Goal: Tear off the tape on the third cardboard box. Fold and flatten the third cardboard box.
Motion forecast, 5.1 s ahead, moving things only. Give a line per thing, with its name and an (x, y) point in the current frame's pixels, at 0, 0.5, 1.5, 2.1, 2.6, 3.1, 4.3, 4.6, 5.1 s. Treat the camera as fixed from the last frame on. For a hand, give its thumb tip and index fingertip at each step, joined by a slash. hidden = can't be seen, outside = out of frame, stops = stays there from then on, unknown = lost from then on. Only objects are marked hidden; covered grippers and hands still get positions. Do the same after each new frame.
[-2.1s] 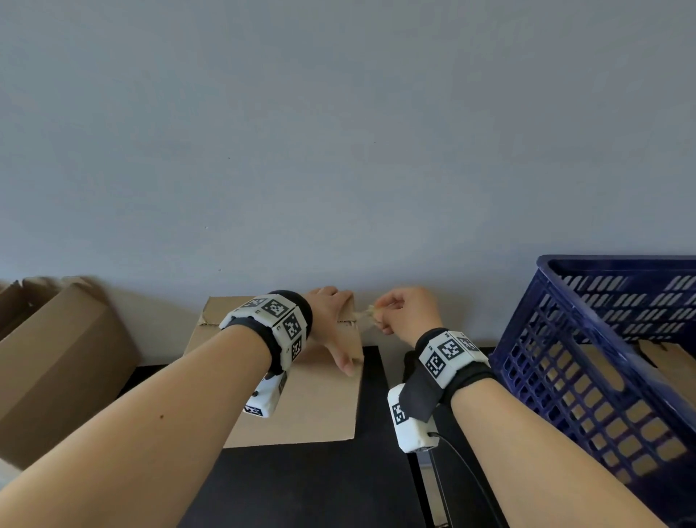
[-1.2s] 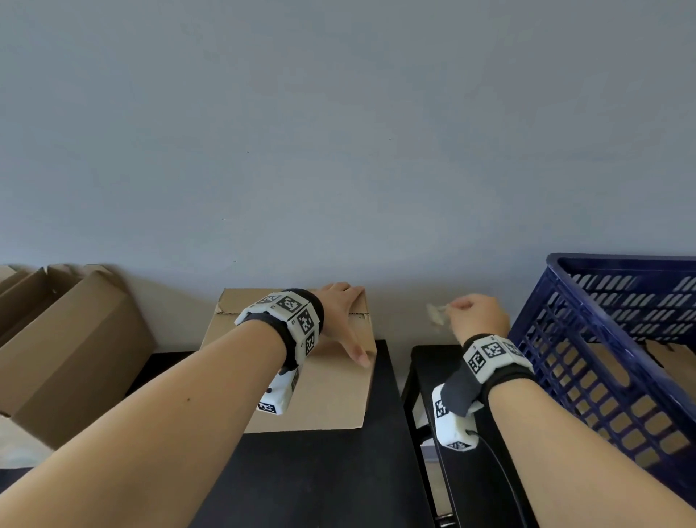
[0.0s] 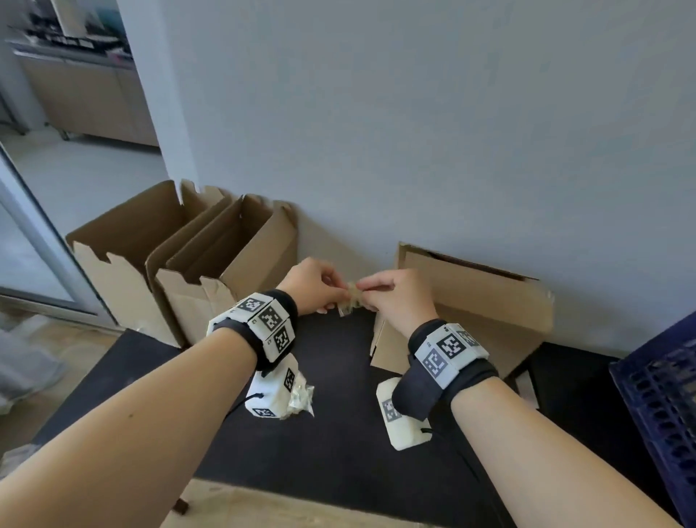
brown cardboard box: (470, 310) (470, 310) (470, 310) (470, 310) (470, 310) (455, 320) (454, 310) (461, 295) (449, 299)
strip of clear tape: (350, 297) (297, 378) stops
left hand: (346, 295)/(343, 295) (291, 376)/(294, 378) (294, 344)/(300, 347) (354, 255)/(358, 248) (423, 239)/(395, 223) (432, 255)/(401, 239) (432, 237)/(403, 256) (440, 235)/(409, 254) (420, 236)/(399, 256)
right hand: (358, 295)/(352, 288) (303, 367)/(297, 368) (316, 367)/(311, 377) (391, 272)/(386, 269) (545, 268)/(535, 261) (526, 269)/(527, 286) (513, 325)/(529, 281) (493, 315)/(517, 322) (493, 345)/(528, 290)

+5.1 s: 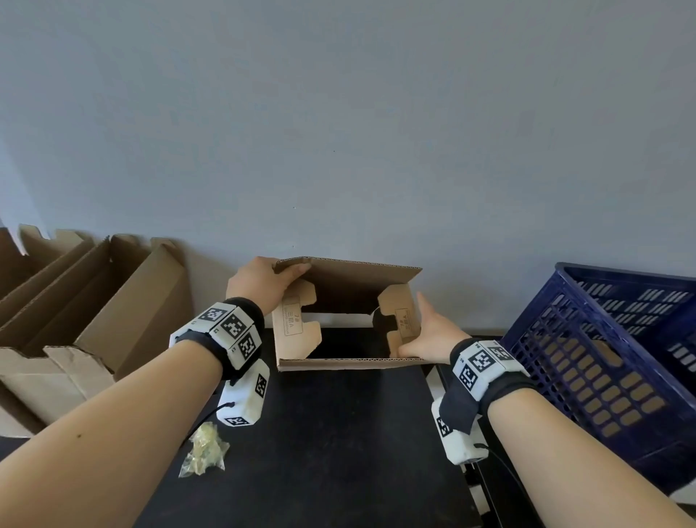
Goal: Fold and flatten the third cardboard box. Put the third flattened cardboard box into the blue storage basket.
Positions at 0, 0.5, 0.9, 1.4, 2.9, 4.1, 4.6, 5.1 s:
brown cardboard box: (348, 316) (362, 323) (360, 310) (379, 308) (340, 380) (343, 384) (362, 376) (401, 339)
left hand: (309, 260)/(293, 282) (335, 273)/(310, 279) (326, 306)/(278, 264) (328, 288)/(312, 274) (337, 409)/(335, 368) (304, 376)/(273, 358) (305, 355)/(282, 367) (319, 312)/(314, 334)
right hand: (391, 353)/(416, 295) (413, 321)/(421, 334) (433, 310)/(438, 314) (455, 311)/(452, 312) (357, 411)/(352, 373) (403, 404)/(419, 371) (435, 374)/(438, 368) (482, 349)/(499, 351)

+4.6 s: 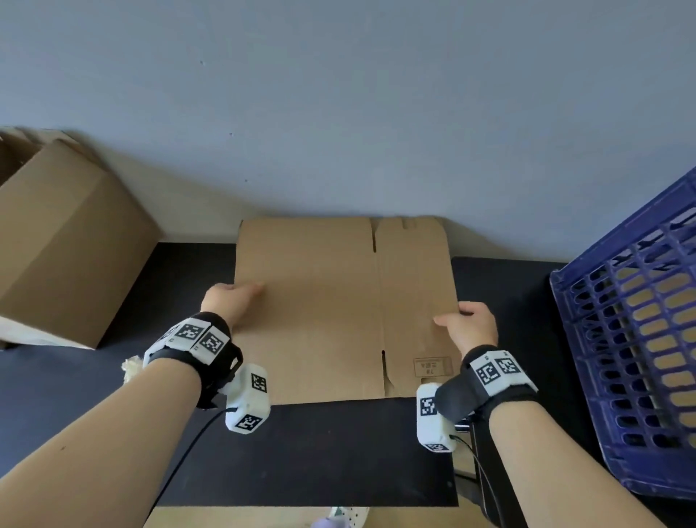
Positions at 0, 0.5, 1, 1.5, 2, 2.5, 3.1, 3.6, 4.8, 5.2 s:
brown cardboard box: (344, 309) (342, 334) hidden hidden outside outside outside outside outside outside
left hand: (265, 283)/(245, 294) (196, 246)/(191, 280) (88, 379)/(58, 510) unknown
right hand: (439, 317)/(446, 308) (496, 306)/(522, 315) outside outside outside outside outside outside outside outside

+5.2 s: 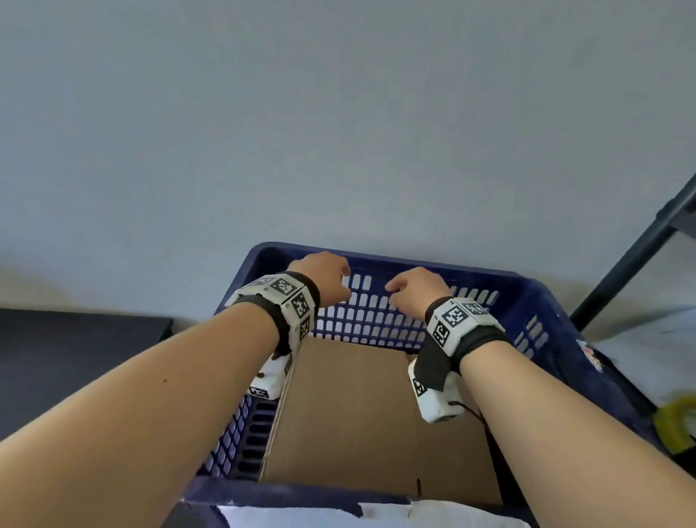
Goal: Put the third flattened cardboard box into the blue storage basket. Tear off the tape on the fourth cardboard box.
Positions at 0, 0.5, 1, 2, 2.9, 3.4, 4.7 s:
left hand: (348, 288)/(348, 271) (214, 241)/(216, 221) outside outside outside outside outside
right hand: (391, 293)/(381, 285) (272, 253)/(262, 254) outside outside outside outside outside

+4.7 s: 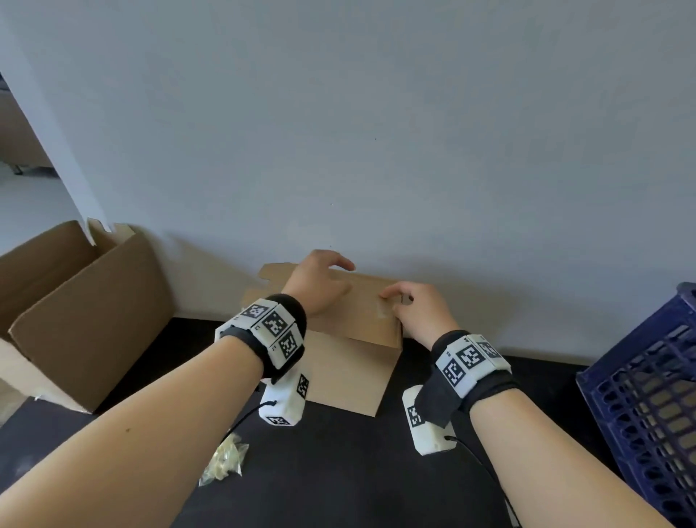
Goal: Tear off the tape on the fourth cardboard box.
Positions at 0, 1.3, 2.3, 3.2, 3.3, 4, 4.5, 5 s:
left hand: (346, 282)/(354, 268) (362, 299)/(357, 270) (363, 295)/(357, 272) (362, 296)/(354, 271) (361, 296)/(353, 271) (353, 294)/(351, 272) (356, 293)/(353, 272) (359, 291)/(357, 270)
right hand: (398, 305)/(376, 297) (391, 307)/(381, 313) (381, 316)/(380, 316) (367, 303)/(377, 299) (365, 299)/(376, 296) (361, 304)/(374, 304) (376, 308)/(378, 320) (379, 313)/(380, 316)

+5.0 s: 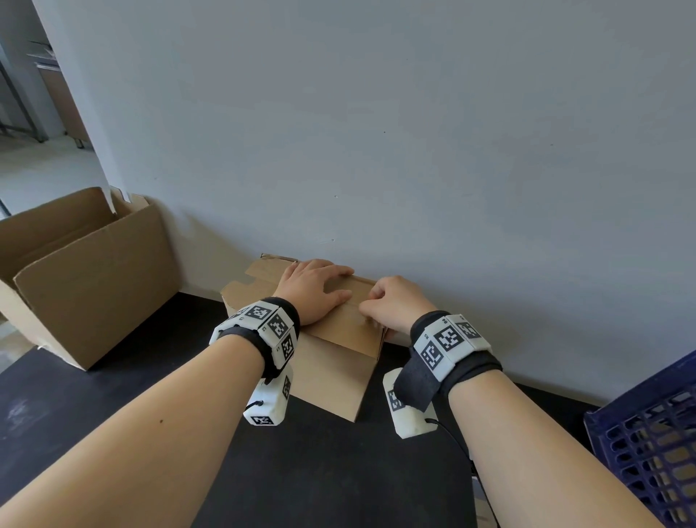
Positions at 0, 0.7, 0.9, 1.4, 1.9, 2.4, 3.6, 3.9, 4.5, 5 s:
strip of clear tape: (369, 321) (369, 321) (369, 321) (369, 321) (369, 321) (369, 321) (372, 310) (366, 313) (377, 310) (392, 313)
right hand: (365, 312)/(365, 315) (376, 298)/(369, 297) (355, 307)/(367, 302) (362, 307)/(369, 304) (344, 306)/(368, 295) (370, 309)/(365, 299) (377, 303)/(368, 304) (371, 303)/(351, 295) (374, 299)/(374, 304) (386, 315)/(391, 295)

